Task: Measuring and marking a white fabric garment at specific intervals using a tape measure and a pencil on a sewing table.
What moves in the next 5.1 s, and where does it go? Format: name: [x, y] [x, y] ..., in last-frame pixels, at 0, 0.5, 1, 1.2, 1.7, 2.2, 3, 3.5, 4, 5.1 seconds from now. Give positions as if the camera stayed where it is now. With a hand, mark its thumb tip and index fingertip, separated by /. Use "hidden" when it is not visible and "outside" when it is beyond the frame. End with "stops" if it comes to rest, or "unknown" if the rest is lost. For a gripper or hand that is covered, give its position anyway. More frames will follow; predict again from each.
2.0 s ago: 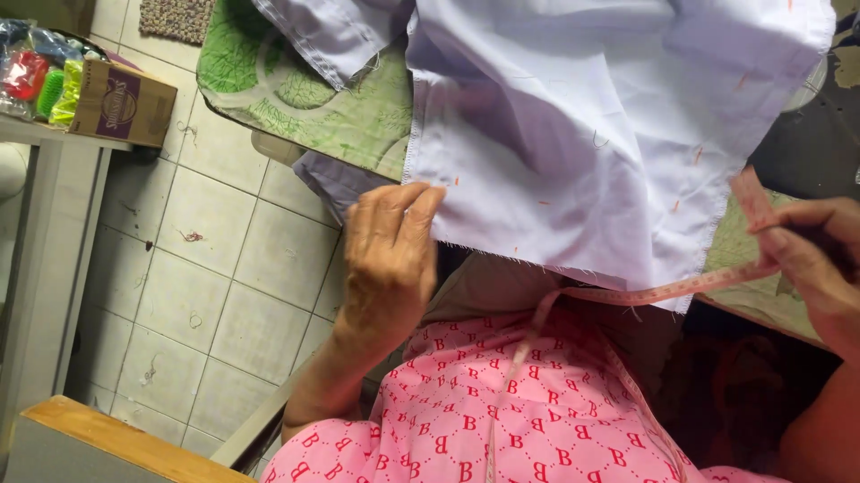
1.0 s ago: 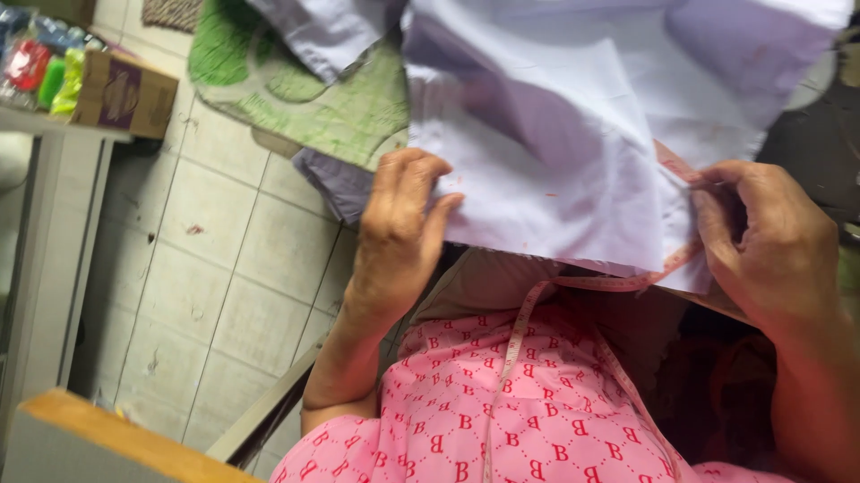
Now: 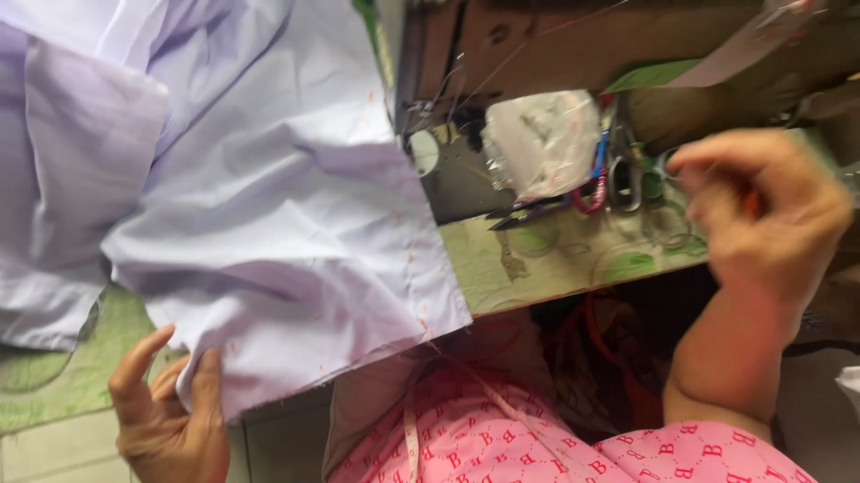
white fabric garment: [289, 221] [290, 223] [279, 273] [261, 272] [245, 276] [250, 285] [259, 276] [293, 277] [318, 249] [315, 261]
red-headed sewing pin: hidden hidden hidden [277, 329] [268, 337] [268, 352] [281, 348] [289, 345] stops
left hand: [214, 351]/[165, 336] [227, 349]/[214, 328] [241, 374]/[220, 357] [237, 379]/[213, 362] [239, 380]/[215, 359] [238, 383]/[212, 358] [246, 382]/[221, 368] [186, 395]/[184, 381] [277, 304]/[271, 303] [234, 350]/[241, 352]
right hand: [667, 178]/[665, 172] [738, 28]/[768, 12] unknown

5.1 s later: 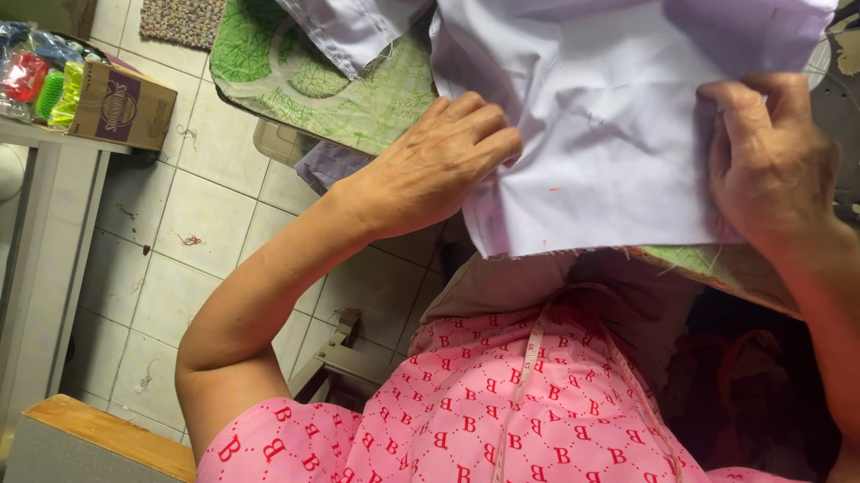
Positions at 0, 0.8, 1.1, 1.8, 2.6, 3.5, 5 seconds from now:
white fabric garment: [605, 114] [633, 137] [611, 155] [636, 132] [640, 113] [612, 93] [614, 101]
pink tape measure: [532, 352] [532, 352] [532, 352] [532, 352] [532, 352] [532, 352] [568, 332]
left hand: [490, 155]/[500, 160] [622, 108]/[626, 110] [632, 117]/[633, 110] [584, 111]/[604, 119] [574, 174]/[621, 135] [533, 201]/[545, 113] [578, 390]/[621, 322]
right hand: [725, 113]/[710, 92] [530, 300]/[555, 243] [490, 277]/[499, 289] [496, 239]/[521, 252] [478, 253]/[492, 247] [642, 162]/[616, 136] [612, 365]/[598, 342]

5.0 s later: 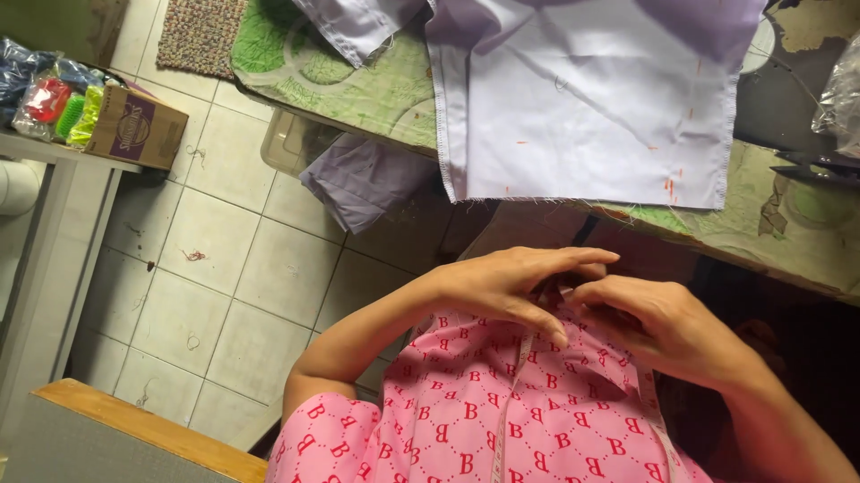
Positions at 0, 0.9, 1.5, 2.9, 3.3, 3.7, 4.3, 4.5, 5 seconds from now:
pink tape measure: [558, 306] [575, 268] [605, 157] [589, 315] [593, 281] [626, 169] [606, 163] [606, 159] [614, 162]
orange marking pencil: hidden hidden [745, 160] hidden [668, 246] [772, 169] [761, 164] stops
left hand: [560, 329]/[597, 267] [555, 246]/[549, 241] [477, 128]/[475, 125] [459, 255]/[458, 262] [593, 223]/[586, 223] [495, 150]/[490, 151] [471, 138]/[456, 116] [478, 135]/[470, 127] [536, 184]/[504, 140]
right hand: [595, 319]/[581, 299] [612, 286]/[596, 255] [687, 161]/[688, 158] [735, 367]/[718, 365] [631, 264]/[608, 205] [704, 168]/[697, 182] [692, 171]/[694, 184] stops

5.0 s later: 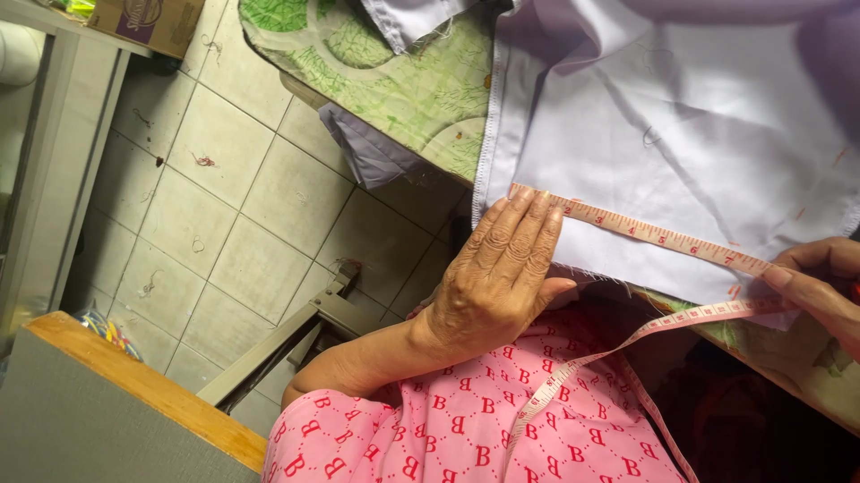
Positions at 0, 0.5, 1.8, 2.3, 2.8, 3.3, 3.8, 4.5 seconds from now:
pink tape measure: [679, 241] [684, 241] [677, 238] [684, 243] [767, 287] [835, 333] [767, 282] [769, 282]
orange marking pencil: [855, 293] [854, 297] [835, 293] [858, 298] outside outside outside outside
left hand: [579, 282]/[555, 211] [589, 275]/[569, 210] [586, 278]/[563, 213] [585, 289]/[558, 219] [701, 349]/[693, 264] [762, 374]/[771, 297] [769, 377]/[763, 301] [763, 370]/[772, 286]
right hand: [764, 268]/[761, 281] [772, 278]/[770, 296] [773, 271]/[775, 285] [774, 264]/[774, 284] [829, 306]/[842, 276] [811, 317]/[828, 307] [805, 293]/[800, 292] [809, 294]/[810, 298]

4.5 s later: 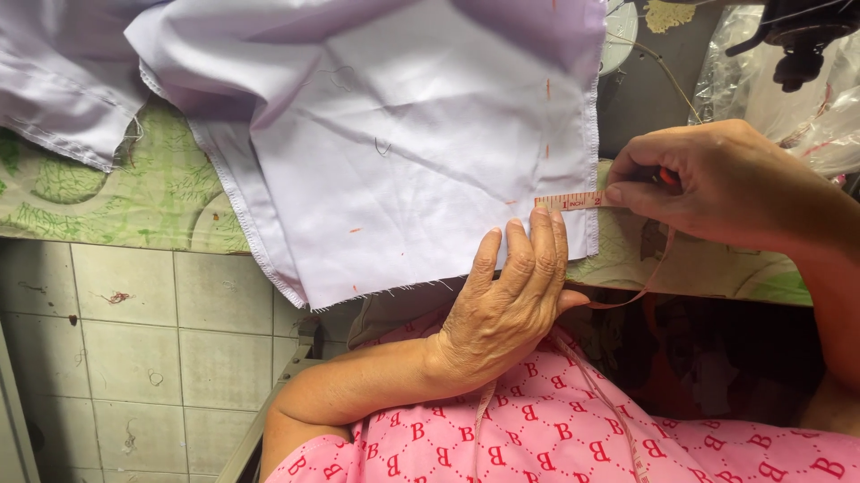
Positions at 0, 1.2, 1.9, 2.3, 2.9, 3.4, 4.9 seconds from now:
pink tape measure: [580, 201] [491, 215] [387, 227] [409, 192] [428, 189] [546, 210] [590, 202]
orange marking pencil: [666, 177] [586, 193] [457, 202] [508, 171] [527, 169] [642, 186] [677, 185]
left hand: [595, 291]/[558, 216] [307, 294]/[272, 279] [292, 302]/[250, 286] [289, 294]/[270, 279] [290, 288]/[271, 270] [325, 294]/[314, 279] [563, 271]/[539, 220]
right hand: [611, 199]/[619, 199] [526, 209]/[528, 210] [418, 224]/[427, 218] [438, 186]/[451, 193] [460, 187]/[475, 193] [575, 208]/[584, 213] [628, 198]/[633, 199]

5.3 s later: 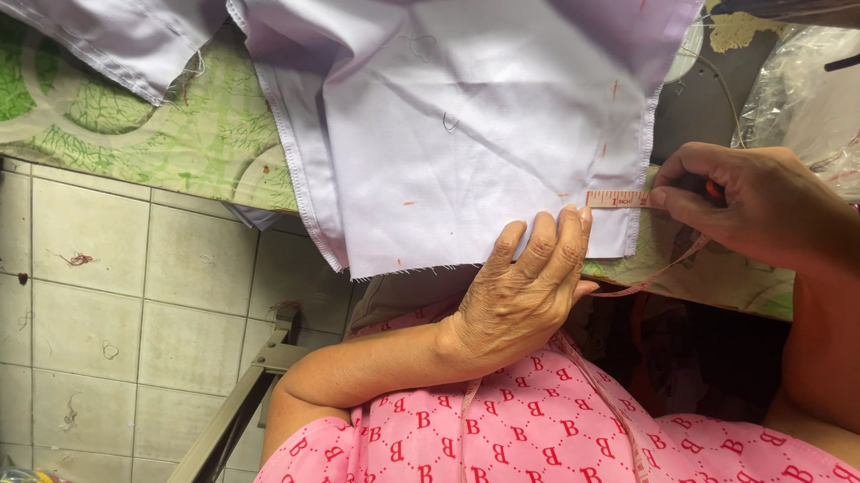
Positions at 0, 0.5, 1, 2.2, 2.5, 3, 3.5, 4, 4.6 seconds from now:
white fabric garment: [474, 114] [474, 114] [474, 114] [441, 80] [446, 77] [434, 85] [433, 89] [443, 97] [462, 89]
pink tape measure: [622, 199] [580, 216] [408, 211] [429, 164] [429, 164] [431, 163] [437, 166] [456, 179] [416, 183]
orange marking pencil: [714, 189] [689, 209] [490, 195] [502, 164] [505, 165] [505, 168] [506, 168] [510, 266] [502, 219]
left hand: [599, 275]/[585, 212] [483, 283]/[452, 241] [373, 276]/[334, 245] [368, 287]/[383, 264] [403, 281]/[394, 245] [359, 288]/[363, 258] [348, 298]/[361, 269] [343, 282]/[353, 262] [372, 280]/[377, 236]
right hand: [657, 202]/[665, 199] [615, 210]/[620, 213] [446, 214]/[453, 211] [449, 167]/[458, 182] [452, 167]/[460, 182] [453, 166]/[464, 185] [456, 167]/[466, 184] [472, 230]/[452, 229] [447, 210]/[438, 189]

